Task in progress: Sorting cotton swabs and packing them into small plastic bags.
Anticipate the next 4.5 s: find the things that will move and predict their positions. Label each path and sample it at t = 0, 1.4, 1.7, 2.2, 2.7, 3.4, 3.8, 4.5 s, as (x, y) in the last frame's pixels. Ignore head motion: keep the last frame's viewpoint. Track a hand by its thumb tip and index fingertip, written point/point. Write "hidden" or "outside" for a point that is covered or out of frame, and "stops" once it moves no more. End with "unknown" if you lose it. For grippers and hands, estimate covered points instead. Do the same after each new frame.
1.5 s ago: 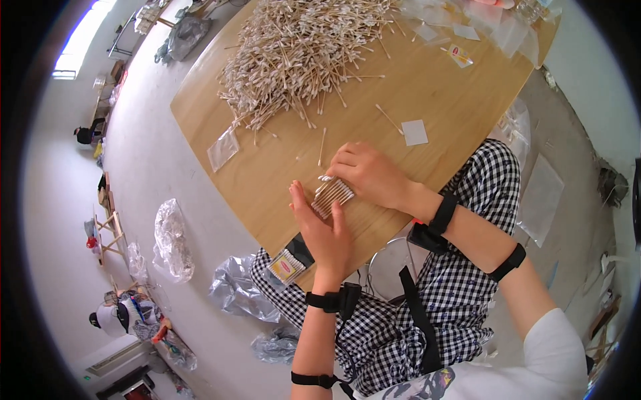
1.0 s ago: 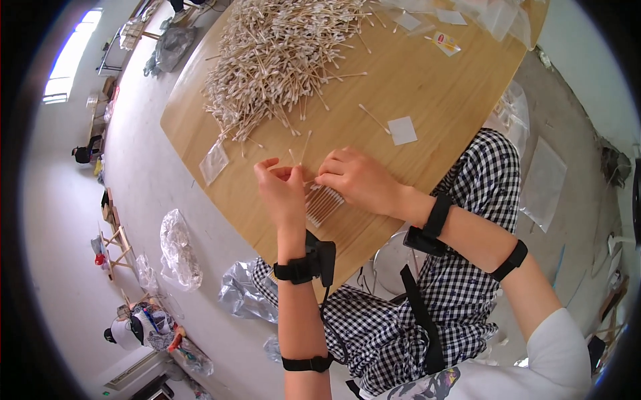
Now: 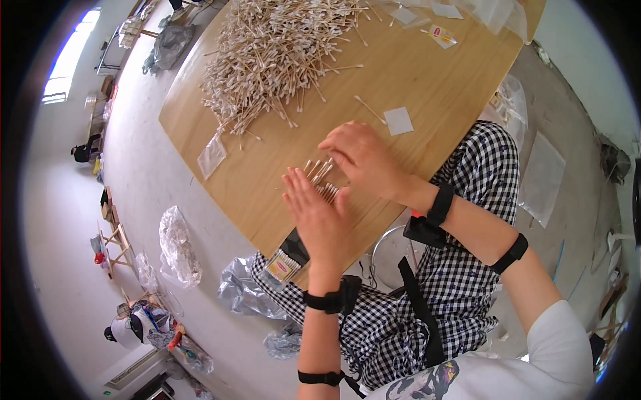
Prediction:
row of wooden cotton swabs: (322, 184) (326, 206) (326, 206) (330, 213) (330, 213) (337, 197) (342, 196) (343, 195)
left hand: (332, 187)/(300, 171) (279, 227)/(262, 205) (273, 230)/(265, 202) unknown
right hand: (331, 157)/(325, 150) (332, 164)/(313, 150) (334, 157)/(313, 146) (333, 159)/(309, 155) (342, 169)/(316, 162) (344, 166)/(332, 151) (377, 188)/(369, 198) (373, 190)/(367, 200)

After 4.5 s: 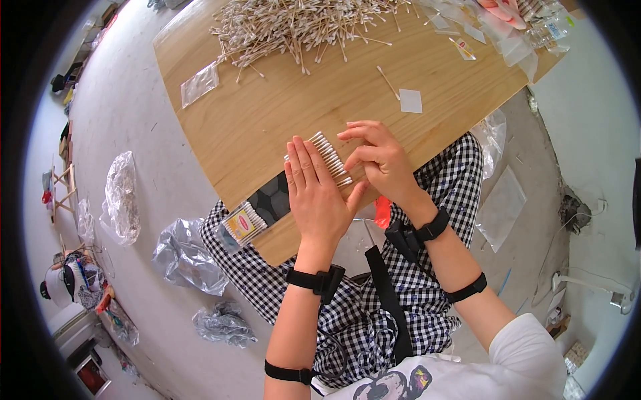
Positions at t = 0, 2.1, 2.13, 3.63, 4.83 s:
row of wooden cotton swabs: (327, 160) (331, 165) (331, 165) (340, 173) (312, 190)
loose bunch of wooden cotton swabs: hidden hidden hidden (307, 131) (324, 113)
right hand: (362, 161)/(355, 168) (357, 153)/(344, 150) (357, 153)/(344, 151) (323, 121)/(323, 116) (307, 158)/(290, 127)

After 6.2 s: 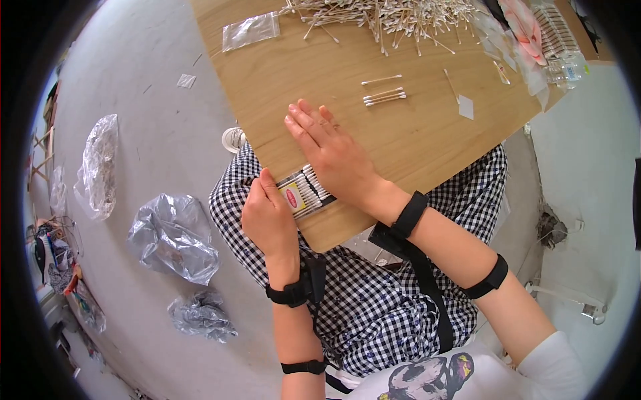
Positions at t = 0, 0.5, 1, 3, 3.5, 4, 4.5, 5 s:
loose bunch of wooden cotton swabs: (385, 97) (385, 97) (385, 97) (388, 121) (393, 120) (383, 110) (379, 114) (390, 111)
left hand: (266, 172)/(272, 186) (262, 172)/(278, 180) (260, 172)/(277, 180) (376, 131)/(378, 118) (382, 129)/(384, 116) (378, 129)/(372, 93) (378, 125)/(377, 98) (380, 126)/(383, 113)
right hand: (311, 148)/(288, 118) (303, 154)/(282, 125) (296, 158)/(281, 130) (412, 92)/(407, 80) (367, 64)/(364, 50) (401, 110)/(407, 84) (401, 96)/(398, 70) (405, 96)/(405, 80)

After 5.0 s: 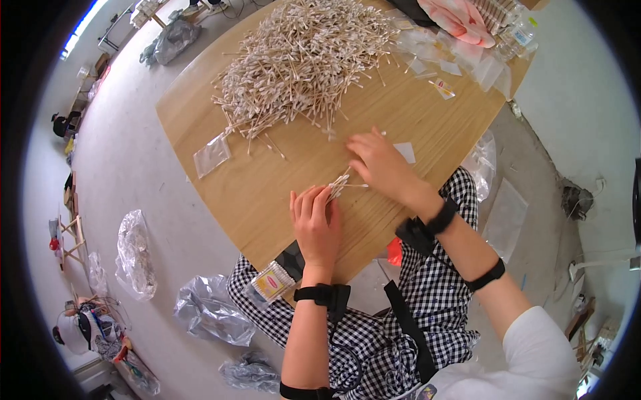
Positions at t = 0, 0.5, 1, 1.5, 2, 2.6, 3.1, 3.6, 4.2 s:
loose bunch of wooden cotton swabs: (337, 186) (329, 192) (338, 182) (337, 182) (340, 208) (337, 204) (339, 210) (334, 209) (333, 214)
left hand: (332, 202)/(329, 191) (333, 201)/(317, 178) (333, 199)/(328, 186) (328, 200)/(324, 195) (331, 224)/(327, 219) (362, 214)/(317, 190) (366, 222)/(315, 197) (362, 226)/(310, 202) (358, 230)/(305, 206)
right hand: (352, 162)/(348, 146) (343, 175)/(334, 172) (366, 141)/(357, 139) (357, 168)/(354, 165) (343, 148)/(336, 148) (378, 185)/(370, 179) stops

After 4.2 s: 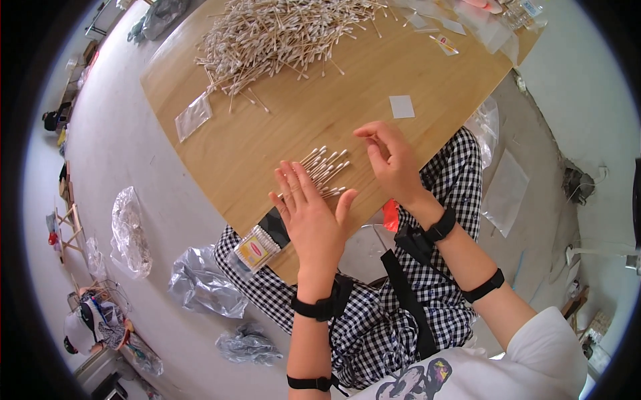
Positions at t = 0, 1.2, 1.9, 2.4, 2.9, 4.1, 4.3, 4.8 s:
left hand: (350, 191)/(291, 164) (273, 229)/(265, 196) (380, 220)/(321, 193) (385, 228)/(327, 202) (374, 211)/(323, 186) (254, 191)/(251, 162) (260, 195)/(257, 163) (276, 213)/(264, 181)
right hand: (370, 142)/(360, 133) (360, 155)/(348, 133) (371, 161)/(359, 136) (366, 163)/(355, 139) (365, 156)/(347, 140) (336, 127)/(314, 118) (338, 136)/(314, 127) (352, 156)/(324, 139)

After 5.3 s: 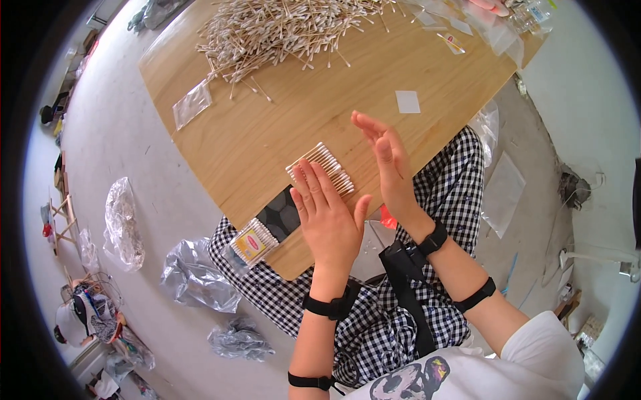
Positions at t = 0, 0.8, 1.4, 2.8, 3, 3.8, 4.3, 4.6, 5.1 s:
left hand: (366, 195)/(311, 165) (359, 179)/(292, 143) (361, 189)/(300, 155) (358, 186)/(303, 154) unknown
right hand: (382, 140)/(358, 119) (371, 149)/(359, 130) (369, 161)/(353, 163) (361, 165)/(354, 168) (361, 165)/(352, 168) (359, 163)/(349, 163) (355, 164)/(344, 159) stops

